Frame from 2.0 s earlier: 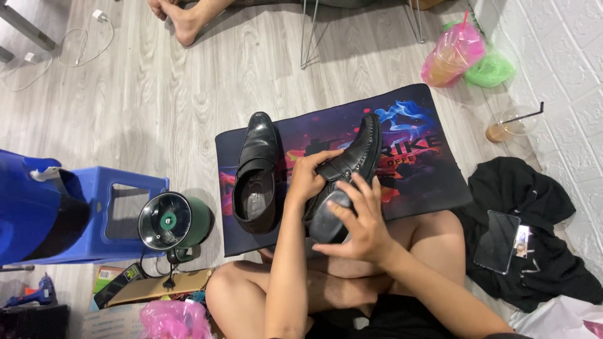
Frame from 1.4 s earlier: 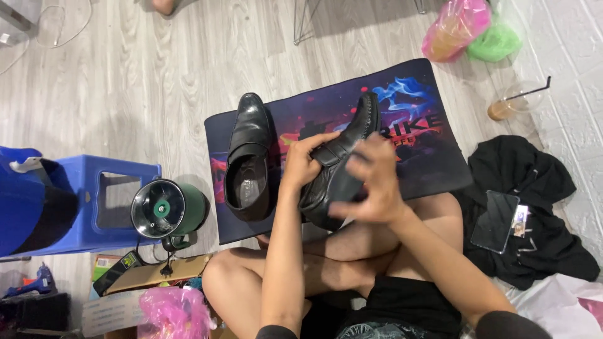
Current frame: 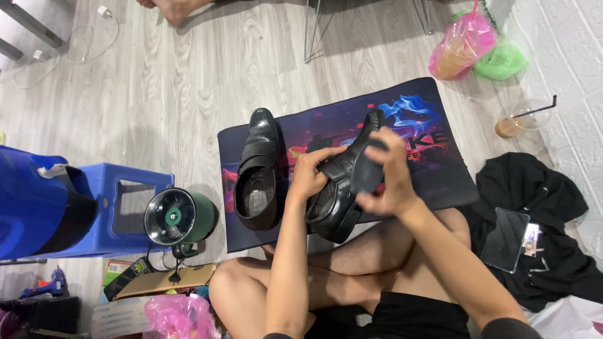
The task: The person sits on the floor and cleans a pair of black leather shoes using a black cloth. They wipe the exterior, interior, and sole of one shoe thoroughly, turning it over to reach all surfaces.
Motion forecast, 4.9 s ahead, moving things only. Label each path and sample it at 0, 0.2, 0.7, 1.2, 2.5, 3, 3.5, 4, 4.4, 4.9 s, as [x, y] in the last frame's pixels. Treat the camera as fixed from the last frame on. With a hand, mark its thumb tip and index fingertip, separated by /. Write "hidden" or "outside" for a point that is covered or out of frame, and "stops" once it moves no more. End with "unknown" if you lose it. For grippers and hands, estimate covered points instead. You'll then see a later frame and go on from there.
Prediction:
black leather shoe: [343, 175] [343, 176] [347, 175] [356, 179] [364, 140] [326, 141] [343, 170] [341, 171] stops
black oval shoe brush: [367, 168] [371, 164] [381, 148] [408, 111] [396, 116] [391, 118] [378, 133] [374, 132] [374, 140] [370, 148]
left hand: [337, 164]/[347, 146] [335, 165]/[345, 148] [336, 165]/[345, 148] [341, 168]/[341, 154] [360, 171]/[343, 130] [312, 161]/[319, 135] [344, 172]/[340, 125] [343, 170]/[336, 123] [337, 151]/[334, 123] [337, 153]/[330, 121]
right hand: [351, 199]/[363, 150] [355, 196]/[365, 145] [360, 168]/[376, 133] [415, 111]/[421, 97] [402, 115]/[403, 98] [400, 120]/[399, 101] [372, 153]/[381, 121] [370, 148]/[376, 117] [368, 165]/[371, 126] [367, 172]/[365, 129]

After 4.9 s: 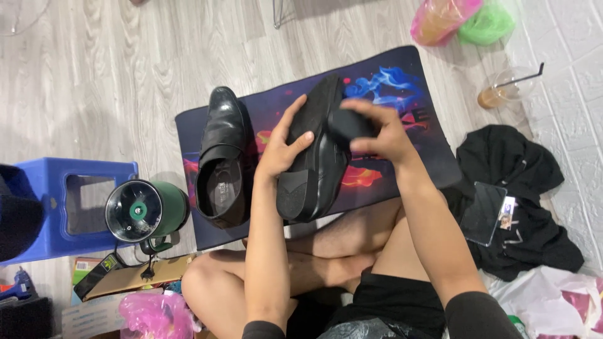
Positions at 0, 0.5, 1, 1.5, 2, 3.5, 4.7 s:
black leather shoe: [315, 153] [316, 153] [320, 151] [320, 149] [318, 148] [312, 133] [309, 133]
black oval shoe brush: [350, 127] [353, 120] [358, 110] [352, 116] [349, 151] [345, 130] [348, 120]
left hand: [314, 134]/[305, 97] [313, 132]/[303, 99] [323, 133]/[305, 97] [319, 131]/[302, 95] [320, 132]/[301, 95] [299, 121]/[296, 102] [288, 118]/[282, 100]
right hand: [346, 154]/[343, 106] [347, 147]/[348, 101] [358, 120]/[355, 93] [365, 115]/[355, 96] [356, 150]/[341, 130] [361, 124]/[347, 109] [363, 116]/[351, 104]

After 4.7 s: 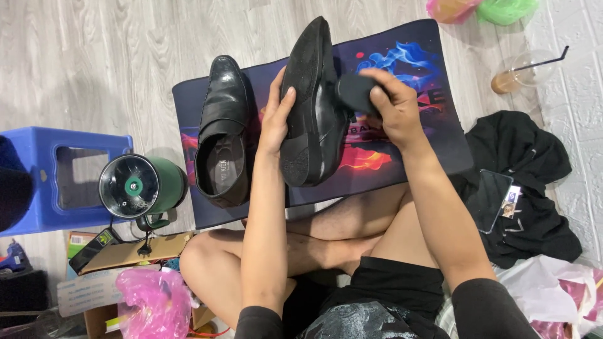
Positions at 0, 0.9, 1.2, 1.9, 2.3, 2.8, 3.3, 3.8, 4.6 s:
black leather shoe: [313, 107] [312, 101] [310, 97] [307, 97] [306, 96] [304, 96] [306, 97] [311, 97] [316, 105]
black oval shoe brush: [358, 94] [351, 115] [351, 122] [351, 122] [352, 111] [348, 121] [347, 128] [351, 119] [327, 165]
left hand: [290, 89]/[284, 68] [294, 91]/[283, 67] [291, 89]/[278, 64] [280, 87]/[274, 70] [277, 87]/[270, 70] [278, 87]/[270, 72] [281, 86]/[274, 71] [285, 90]/[278, 72] [300, 96]/[296, 57]
right hand: [376, 90]/[362, 75] [363, 109]/[354, 94] [362, 115]/[353, 101] [364, 113]/[353, 105] [364, 105]/[357, 112] [368, 127]/[359, 98] [359, 159]/[350, 100] [353, 153]/[359, 98] [310, 201]/[326, 143]

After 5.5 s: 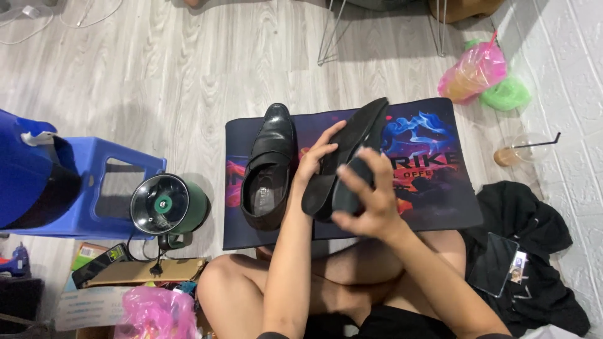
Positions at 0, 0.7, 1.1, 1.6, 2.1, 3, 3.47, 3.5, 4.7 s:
black oval shoe brush: [352, 186] [370, 170] [388, 132] [388, 131] [394, 115] [390, 121] [389, 125] [393, 118] [385, 125]
right hand: [328, 217]/[339, 166] [343, 203]/[354, 153] [380, 140]/[392, 105] [368, 161]/[391, 108] [381, 132]/[400, 100] [371, 142]/[392, 103] [374, 143]/[392, 107] [378, 132]/[396, 103] [367, 141]/[388, 104]

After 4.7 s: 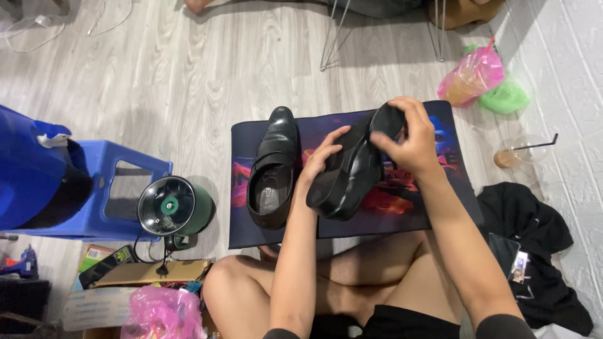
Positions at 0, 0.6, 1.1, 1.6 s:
black oval shoe brush: [385, 124] [381, 127] [370, 159] [371, 162]
right hand: [369, 139]/[388, 105] [366, 138]/[379, 101] [349, 187]/[360, 136] [354, 175]/[373, 132]

